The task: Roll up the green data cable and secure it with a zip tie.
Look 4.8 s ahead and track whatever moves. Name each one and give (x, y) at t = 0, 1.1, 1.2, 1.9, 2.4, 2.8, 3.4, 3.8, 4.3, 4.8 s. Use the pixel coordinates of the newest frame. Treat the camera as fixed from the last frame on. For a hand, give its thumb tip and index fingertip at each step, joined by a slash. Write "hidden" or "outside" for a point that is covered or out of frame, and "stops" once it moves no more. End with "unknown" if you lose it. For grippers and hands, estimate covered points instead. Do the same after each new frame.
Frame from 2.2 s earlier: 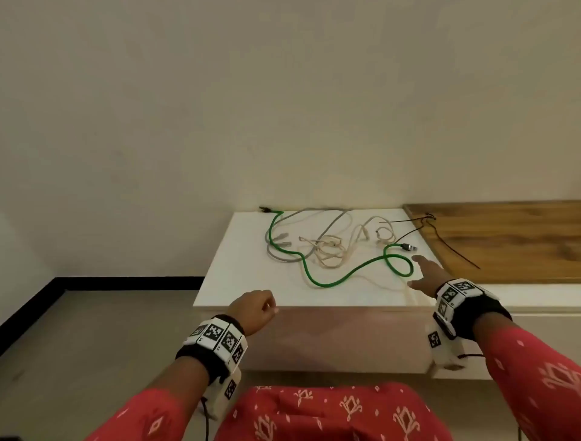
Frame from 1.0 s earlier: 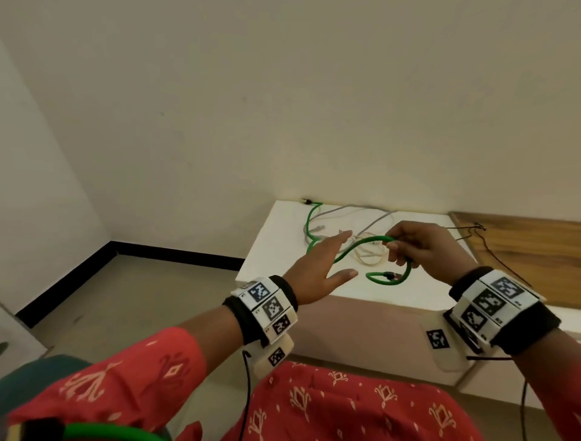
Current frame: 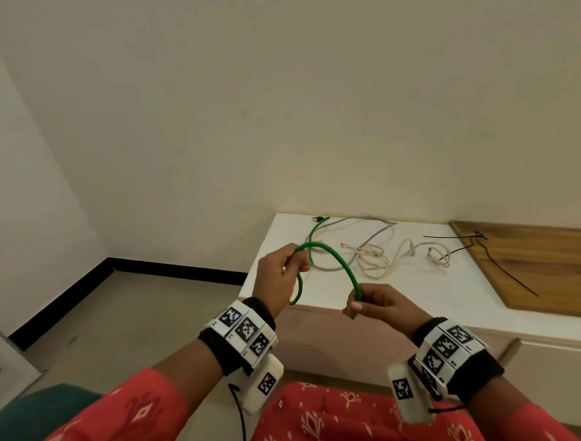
green data cable: (313, 246) (301, 249) (301, 248) (324, 302) (333, 278) (327, 290) (324, 270) (348, 253) (347, 277) (344, 267)
left hand: (299, 249)/(308, 264) (273, 267)/(267, 274) (272, 265)/(277, 258) (315, 305)/(324, 294) (331, 304)/(322, 292) (318, 287)/(315, 287) (308, 267)/(314, 274) (314, 289)/(328, 267) (304, 312)/(326, 298) (325, 317)/(320, 313)
right hand: (348, 305)/(349, 309) (388, 262)/(376, 273) (388, 262)/(375, 267) (353, 251)/(346, 258) (323, 281)/(321, 292) (316, 295)/(327, 310) (339, 272)/(349, 300) (377, 240)/(378, 254) (350, 235)/(339, 254) (319, 281)/(324, 286)

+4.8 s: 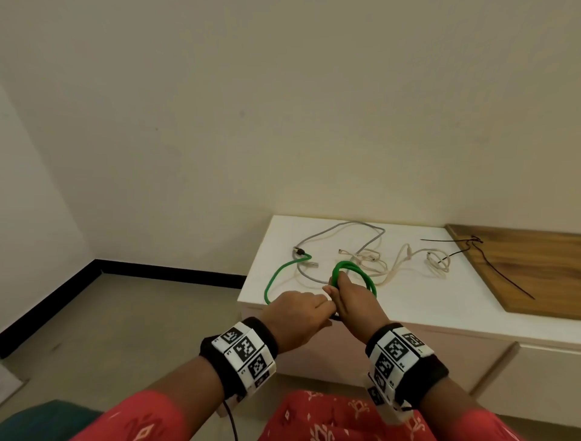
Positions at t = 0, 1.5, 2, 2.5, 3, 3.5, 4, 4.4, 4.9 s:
green data cable: (347, 271) (359, 279) (388, 277) (365, 276) (368, 306) (367, 297) (367, 291) (357, 287) (343, 290)
left hand: (332, 324)/(326, 319) (273, 260)/(268, 263) (330, 331)/(354, 300) (350, 339)/(351, 345) (314, 303)/(318, 303) (317, 286)/(329, 292) (333, 292)/(353, 284) (325, 279)/(345, 271) (312, 272)/(335, 272)
right hand: (324, 286)/(329, 291) (379, 260)/(374, 291) (413, 251)/(400, 265) (334, 280)/(338, 283) (347, 315)/(363, 330) (377, 279)/(367, 304) (378, 256)/(361, 273) (386, 261)/(366, 272) (375, 274)/(359, 282)

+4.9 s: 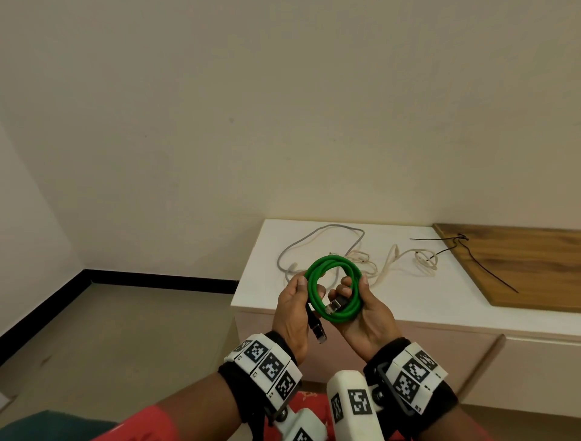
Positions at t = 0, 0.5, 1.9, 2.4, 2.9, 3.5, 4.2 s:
green data cable: (333, 289) (329, 289) (384, 268) (382, 268) (382, 274) (374, 284) (388, 292)
black zip tie: (484, 268) (484, 268) (484, 268) (462, 250) (473, 256) (411, 276) (416, 329)
left hand: (303, 273)/(325, 272) (304, 270)/(314, 276) (371, 263)/(378, 265) (369, 263)/(376, 267) (370, 269)/(376, 270) (363, 279)/(359, 276) (376, 288)/(361, 276)
right hand: (364, 273)/(348, 281) (353, 283)/(338, 294) (469, 266)/(468, 269) (466, 266)/(459, 260) (492, 263)/(480, 261) (424, 279)/(412, 280) (397, 304)/(387, 302)

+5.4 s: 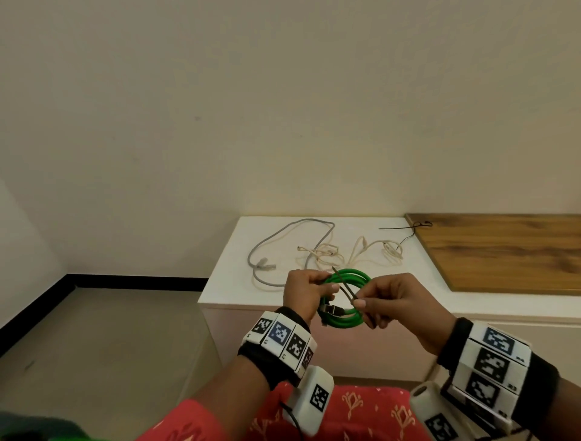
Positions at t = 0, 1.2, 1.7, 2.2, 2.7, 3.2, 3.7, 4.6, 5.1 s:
green data cable: (345, 298) (362, 319) (358, 315) (369, 321) (356, 337) (363, 340) (378, 350) (386, 347) (379, 341)
black zip tie: (350, 294) (370, 317) (370, 315) (373, 314) (386, 274) (369, 270) (386, 270) (399, 268) (367, 243)
left hand: (338, 287)/(334, 277) (361, 292)/(361, 292) (357, 286)/(360, 284) (370, 296)/(372, 294) (357, 312)/(361, 302) (365, 316)/(367, 305) (373, 312)/(369, 317) (382, 324)/(376, 331) (370, 304)/(364, 302)
right hand: (352, 304)/(354, 309) (359, 297)/(365, 305) (361, 292)/(363, 286) (365, 280)/(364, 285) (402, 226)/(406, 232) (361, 291)/(363, 297) (376, 268)/(377, 273) (391, 277)/(389, 278) (372, 279)/(371, 282)

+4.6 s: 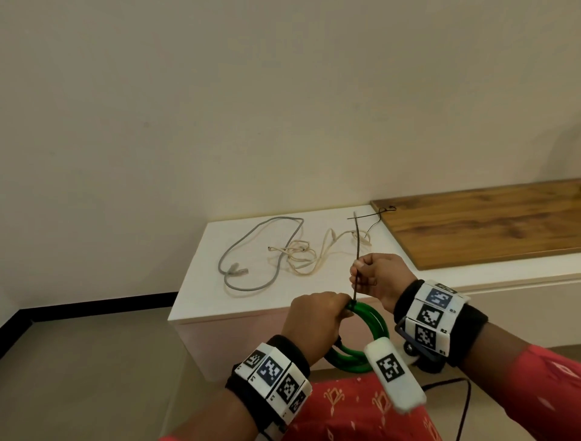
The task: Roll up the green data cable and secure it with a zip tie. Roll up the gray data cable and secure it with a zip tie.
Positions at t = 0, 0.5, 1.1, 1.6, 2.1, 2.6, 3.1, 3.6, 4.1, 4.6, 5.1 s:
green data cable: (357, 336) (352, 331) (345, 296) (375, 262) (380, 267) stops
gray data cable: (259, 253) (259, 253) (259, 253) (259, 253) (259, 253) (243, 225) (223, 251) (247, 244) (255, 274) (321, 285) (321, 295)
black zip tie: (358, 258) (322, 237) (306, 236) (341, 217) (333, 225) stops
left hand: (352, 314)/(348, 321) (340, 295)/(335, 294) (335, 274)/(335, 280) (312, 267)/(308, 265) (269, 283)/(267, 275) (225, 254)/(226, 253) (199, 246)/(204, 244) (236, 244)/(247, 246) (300, 276)/(305, 285) (313, 292)/(305, 297) (299, 297)/(301, 295)
right hand: (357, 266)/(354, 267) (338, 271)/(336, 274) (358, 297)/(359, 286) (390, 262)/(391, 255) (382, 261)/(391, 259) (311, 265)/(310, 261) (248, 280)/(237, 251) (295, 243)/(290, 260) (341, 207)/(339, 209) (329, 237)/(324, 243) (327, 245)/(321, 252)

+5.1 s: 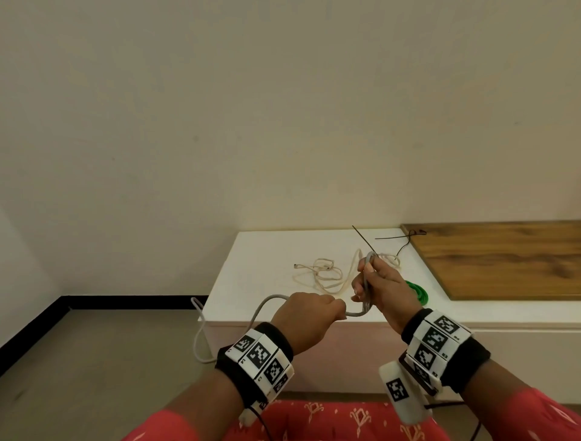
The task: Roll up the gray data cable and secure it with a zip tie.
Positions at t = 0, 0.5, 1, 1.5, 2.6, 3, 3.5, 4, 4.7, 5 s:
gray data cable: (352, 313) (360, 309) (364, 310) (343, 309) (372, 270) (361, 287) (341, 294) (350, 287) (357, 266) (350, 277)
left hand: (331, 312)/(333, 310) (330, 337)/(335, 326) (339, 315)/(345, 311) (341, 290)/(324, 293) (337, 328)/(347, 310) (343, 309)/(334, 313) (339, 283)/(317, 283) (305, 279)/(314, 288) (334, 321)/(344, 310) (330, 317)/(331, 313)
right hand: (363, 264)/(357, 270) (356, 272)/(353, 287) (356, 277)/(353, 293) (338, 279)/(334, 312) (384, 237)/(376, 250) (354, 265)/(351, 281) (336, 272)/(332, 307) (360, 264)/(360, 279) (353, 257)/(344, 270) (332, 291)/(330, 294)

